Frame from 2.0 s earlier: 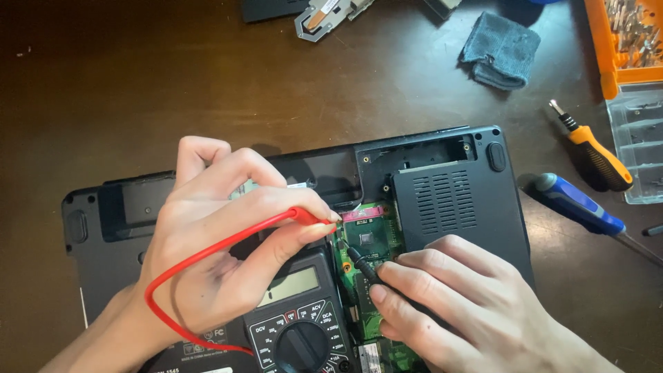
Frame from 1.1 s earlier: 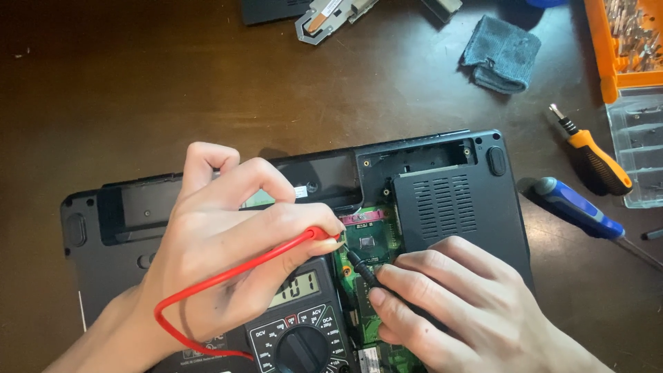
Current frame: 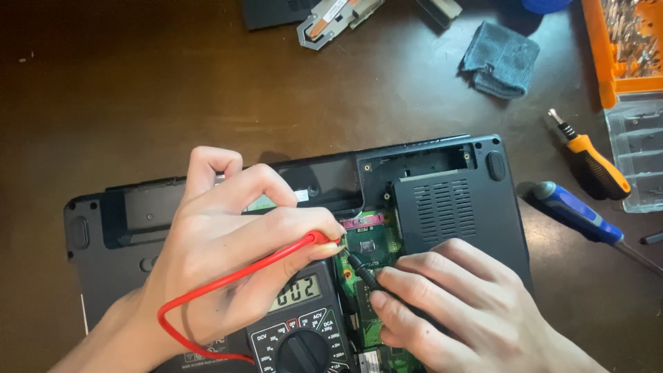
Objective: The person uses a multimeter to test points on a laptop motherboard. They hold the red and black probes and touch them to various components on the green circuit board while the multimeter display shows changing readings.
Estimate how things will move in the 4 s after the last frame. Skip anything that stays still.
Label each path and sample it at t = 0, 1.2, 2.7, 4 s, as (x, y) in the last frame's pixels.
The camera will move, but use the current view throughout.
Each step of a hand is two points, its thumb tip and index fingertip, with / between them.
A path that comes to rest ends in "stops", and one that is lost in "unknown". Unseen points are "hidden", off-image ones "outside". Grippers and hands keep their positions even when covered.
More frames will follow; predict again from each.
red multimeter probe: (324, 239) (370, 198) (385, 216) (379, 213)
black multimeter probe: (376, 286) (420, 298) (412, 295) (409, 293)
left hand: (324, 238)/(331, 237) (382, 205)/(376, 203) (398, 223)/(392, 226) (394, 221)/(378, 222)
right hand: (377, 328)/(384, 302) (406, 343)/(424, 319) (389, 335)/(413, 333) (387, 330)/(418, 340)

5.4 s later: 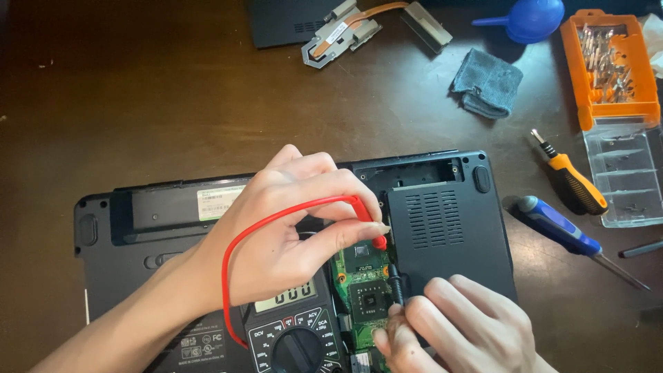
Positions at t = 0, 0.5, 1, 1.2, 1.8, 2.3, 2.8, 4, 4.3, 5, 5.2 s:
black multimeter probe: (399, 294) (401, 301) (400, 288) (400, 287) (400, 288) (401, 287) (401, 288) (401, 280) stops
left hand: (382, 234)/(372, 229) (379, 217)/(366, 223) (382, 216)/(370, 222) stops
right hand: (381, 321)/(409, 333) (386, 341)/(411, 333) (383, 328)/(399, 314) (384, 325)/(404, 317) (380, 329)/(399, 316) (380, 332)/(398, 313) (383, 328)/(400, 316) (382, 319)/(404, 310) stops

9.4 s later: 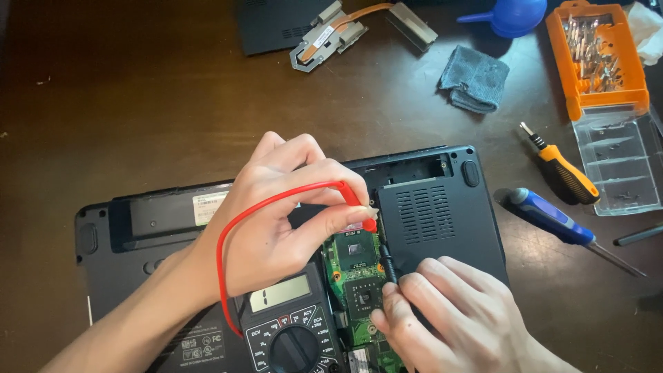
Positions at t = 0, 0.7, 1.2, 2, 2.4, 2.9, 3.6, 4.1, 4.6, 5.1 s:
red multimeter probe: (357, 205) (355, 207) (356, 208) (356, 207) (356, 207) (356, 208) (347, 214) (349, 229) stops
black multimeter probe: (392, 275) (393, 281) (393, 278) (392, 277) (391, 276) (394, 276) (438, 286) (435, 280) (423, 281) (423, 279)
left hand: (369, 210)/(364, 221) (364, 212)/(357, 220) (368, 214)/(364, 221) (368, 213)/(363, 221) (370, 215)/(361, 220) (371, 217)/(363, 219) (356, 211)/(350, 229) (368, 230)/(351, 231) (370, 230)/(352, 235) (368, 229)/(356, 235)
right hand: (376, 308)/(396, 304) (377, 318)/(394, 304) (376, 316)/(395, 302) (378, 311)/(400, 306) (380, 310)/(399, 303) (386, 313)/(402, 304) (481, 287)/(455, 283) (442, 260)/(434, 283) (433, 265)/(434, 285) (436, 265)/(431, 287)

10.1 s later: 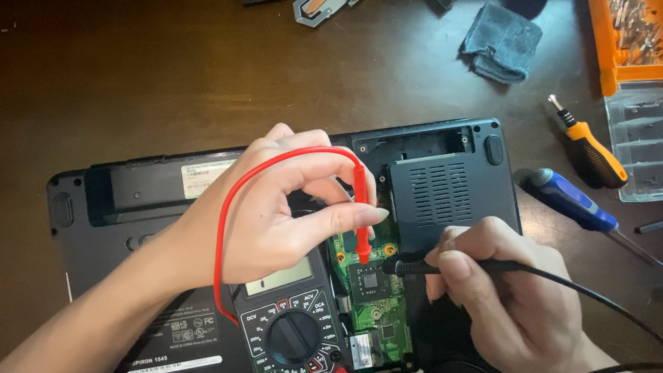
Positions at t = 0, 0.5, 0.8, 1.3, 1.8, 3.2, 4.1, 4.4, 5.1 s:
black multimeter probe: (433, 267) (432, 267) (432, 266) (431, 268) (430, 268) (428, 271) (426, 271) (426, 271) (421, 276)
right hand: (454, 256)/(441, 270) (454, 255)/(440, 270) (453, 255)/(438, 266) (454, 257)/(439, 268) (453, 256)/(439, 269) (449, 265)/(440, 275) (442, 264)/(432, 269) (441, 266)/(431, 270) (443, 270)/(435, 280)

